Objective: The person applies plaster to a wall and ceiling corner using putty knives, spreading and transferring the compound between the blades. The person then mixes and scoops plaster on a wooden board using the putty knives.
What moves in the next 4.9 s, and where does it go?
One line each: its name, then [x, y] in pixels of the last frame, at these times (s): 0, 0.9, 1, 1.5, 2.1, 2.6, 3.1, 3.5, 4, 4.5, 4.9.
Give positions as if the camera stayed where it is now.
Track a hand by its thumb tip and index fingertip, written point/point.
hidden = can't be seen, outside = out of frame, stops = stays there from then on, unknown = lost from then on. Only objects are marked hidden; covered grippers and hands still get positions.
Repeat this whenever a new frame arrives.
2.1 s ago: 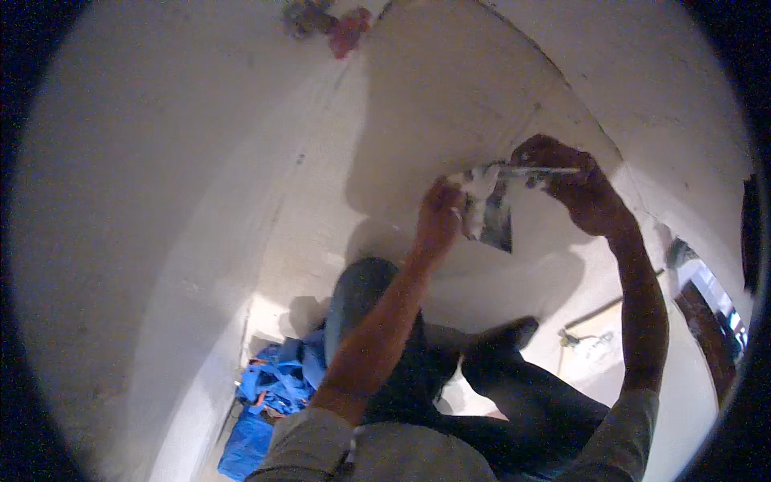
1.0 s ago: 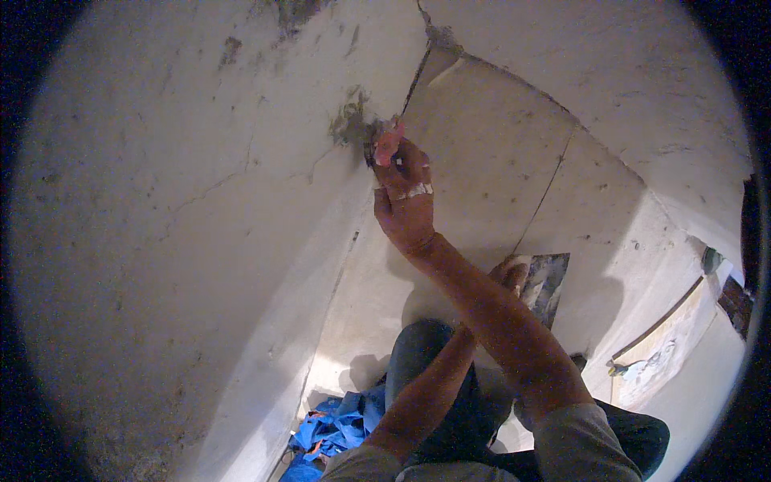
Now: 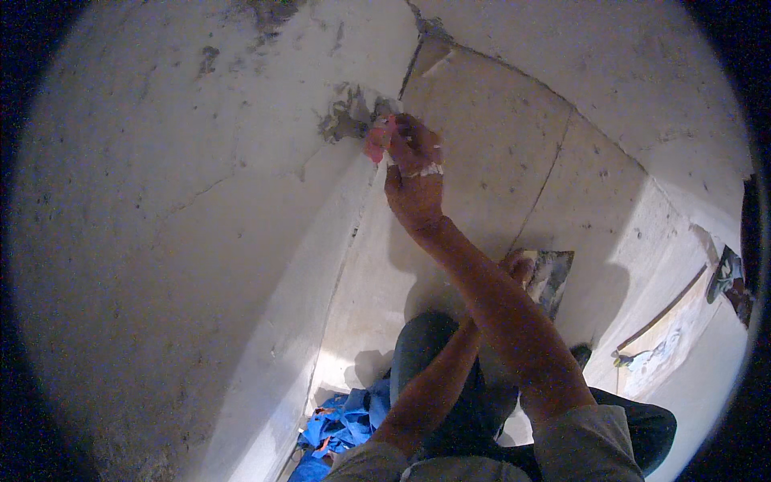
wide metal putty knife: [548, 278] [549, 282] [551, 283] [553, 281] [552, 284] [555, 281] [550, 280] [542, 246] [581, 281] [592, 296] [523, 335]
wide metal putty knife: [388, 151] [359, 241] [382, 237] [374, 157] [313, 215] [397, 171] [248, 241] [540, 323] [628, 329] [648, 335] [639, 380]
left hand: [531, 262]/[528, 259] [529, 259]/[529, 261] [531, 259]/[531, 261] [530, 260]/[528, 254] [534, 258]/[535, 259] [538, 259]/[537, 261] [536, 260]/[535, 267] [522, 255]/[523, 243] [553, 297]/[559, 276] [553, 308]/[562, 284] [498, 328]/[509, 313]
right hand: [401, 160]/[385, 117] [370, 262]/[373, 226] [387, 255]/[394, 224] [378, 178]/[377, 148] [311, 249]/[307, 227] [393, 186]/[405, 175] [293, 299]/[275, 235] [579, 329]/[573, 297] [629, 354]/[637, 331] [651, 347]/[649, 333] [641, 393]/[643, 384]

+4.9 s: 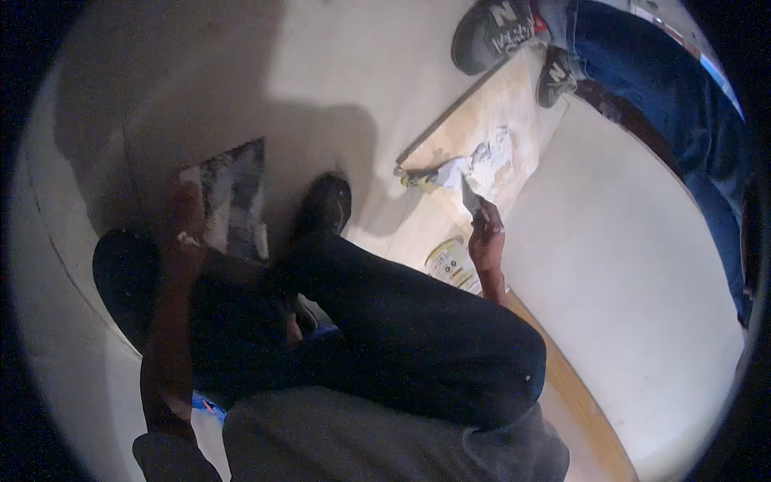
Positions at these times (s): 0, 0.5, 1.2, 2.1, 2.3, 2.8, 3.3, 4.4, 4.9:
wide metal putty knife: [229, 199] [206, 165] [216, 165] [219, 162] [219, 163] [274, 158] [340, 124] [273, 125] [253, 119]
wide metal putty knife: [470, 198] [490, 170] [491, 173] [492, 170] [472, 178] [505, 184] [401, 159] [307, 143] [281, 150]
left hand: [191, 207]/[188, 183] [174, 181]/[174, 157] [180, 177]/[182, 154] [182, 176]/[187, 150] [183, 177]/[185, 153] [236, 175]/[237, 145] [301, 137]/[301, 125] [264, 83]/[260, 77] [267, 56]/[262, 55]
right hand: [481, 213]/[479, 202] [493, 189]/[496, 177] [496, 190]/[496, 178] [491, 188]/[494, 175] [478, 193]/[480, 178] [508, 199]/[508, 186] [406, 175]/[400, 138] [318, 142]/[318, 139] [302, 167]/[288, 149]

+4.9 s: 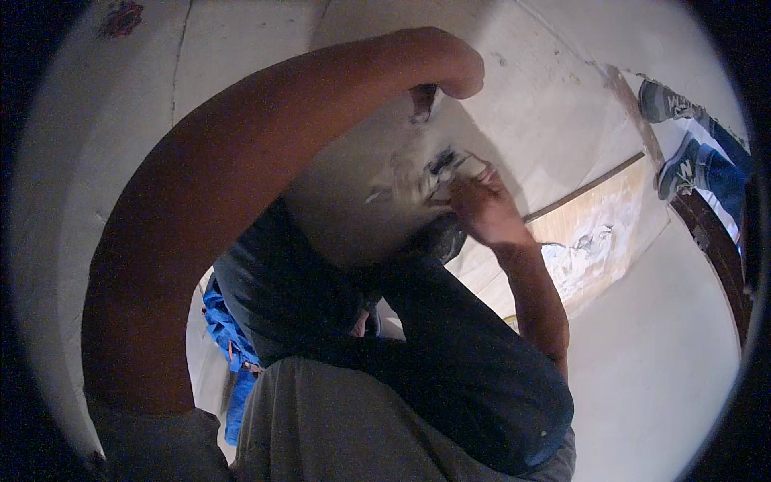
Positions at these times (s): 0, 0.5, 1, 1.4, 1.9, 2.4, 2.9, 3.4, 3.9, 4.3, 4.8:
wide metal putty knife: [416, 135] [412, 110] [441, 113] [428, 109] [421, 128] [413, 142] [392, 112] [379, 132] [384, 131] [353, 156] [356, 171]
wide metal putty knife: [434, 172] [549, 153] [493, 160] [538, 162] [513, 153] [478, 159] [455, 184] [526, 181] outside hidden hidden
left hand: [445, 87]/[440, 85] [379, 114]/[384, 93] [389, 154]/[389, 109] [392, 147]/[379, 111] [364, 121]/[379, 93] [372, 121]/[389, 102] [343, 101]/[354, 81] [352, 134]/[354, 110] [357, 117]/[367, 106] [337, 101]/[363, 99] [357, 120]/[364, 98]
right hand: [446, 194]/[439, 174] [557, 193]/[546, 170] [493, 189]/[498, 146] [521, 197]/[516, 164] [524, 193]/[514, 157] [495, 206]/[467, 177] [483, 221]/[451, 197] [540, 191]/[529, 152] outside unknown

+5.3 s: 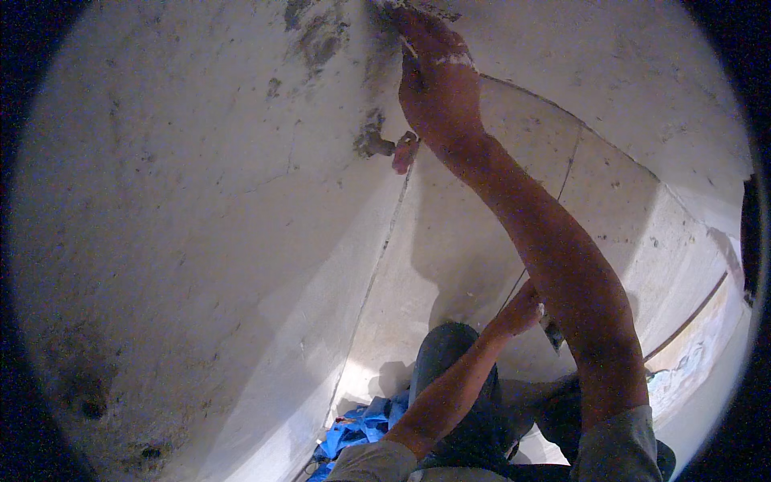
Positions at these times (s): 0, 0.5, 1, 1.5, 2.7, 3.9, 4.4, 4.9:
wide metal putty knife: [553, 331] [551, 333] [557, 323] [555, 337] [573, 301] [541, 262] [539, 258] [517, 267]
wide metal putty knife: [390, 17] [397, 24] [421, 29] [388, 65] [487, 79] [587, 291] [492, 86] [422, 41]
left hand: [553, 289]/[562, 276] [556, 289]/[562, 276] [559, 285]/[569, 278] [555, 292]/[561, 277] [550, 296]/[557, 266] [520, 256]/[520, 248] [512, 252]/[517, 241] [528, 265]/[522, 244]
right hand: [418, 50]/[405, 16] [418, 39]/[412, 4] [434, 62]/[417, 18] [415, 102]/[396, 56] [512, 136]/[492, 90] [595, 318]/[579, 307] [520, 117]/[506, 86] [435, 81]/[434, 45]

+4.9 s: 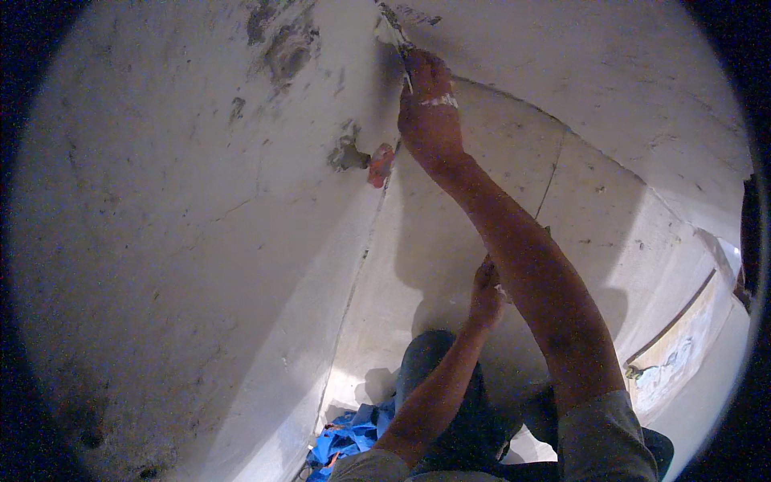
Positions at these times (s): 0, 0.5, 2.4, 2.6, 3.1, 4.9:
wide metal putty knife: [499, 275] [535, 299] [531, 276] [532, 280] [533, 299] [516, 255]
wide metal putty knife: [399, 48] [381, 69] [415, 67] [408, 51] [349, 103] [590, 260]
left hand: [510, 273]/[504, 251] [519, 267]/[522, 257] [517, 262]/[524, 254] [519, 264]/[525, 252] [517, 267]/[524, 256] [504, 265]/[495, 247]
right hand: [412, 90]/[411, 52] [410, 102]/[388, 63] [421, 82]/[421, 54] [417, 71]/[413, 37] [395, 137]/[366, 99] [614, 276]/[593, 278]

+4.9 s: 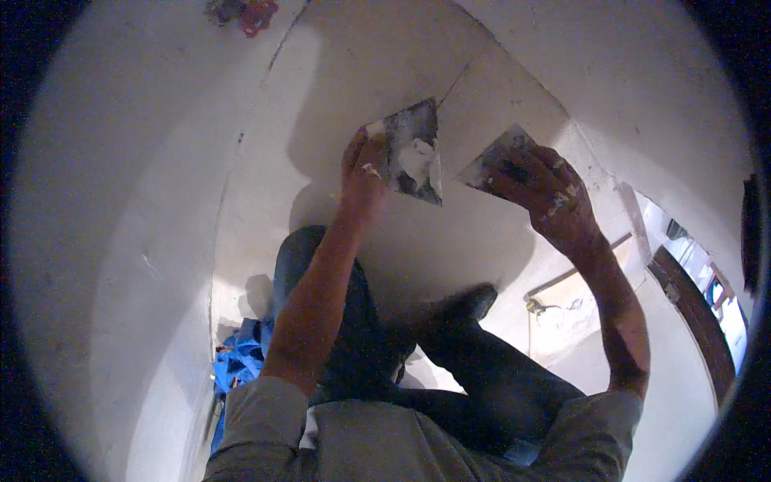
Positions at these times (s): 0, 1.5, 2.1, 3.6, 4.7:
wide metal putty knife: [411, 149] [404, 146] [406, 190] [440, 150] [445, 151]
wide metal putty knife: [498, 164] [463, 205] [248, 17] [228, 23] outside
left hand: [395, 159]/[388, 137] [387, 147]/[386, 136] [394, 167]/[389, 141] [395, 160]/[402, 147] [404, 164]/[409, 150]
right hand: [525, 187]/[500, 182] [506, 210]/[479, 207] outside/[269, 6] [242, 35]/[247, 32] outside

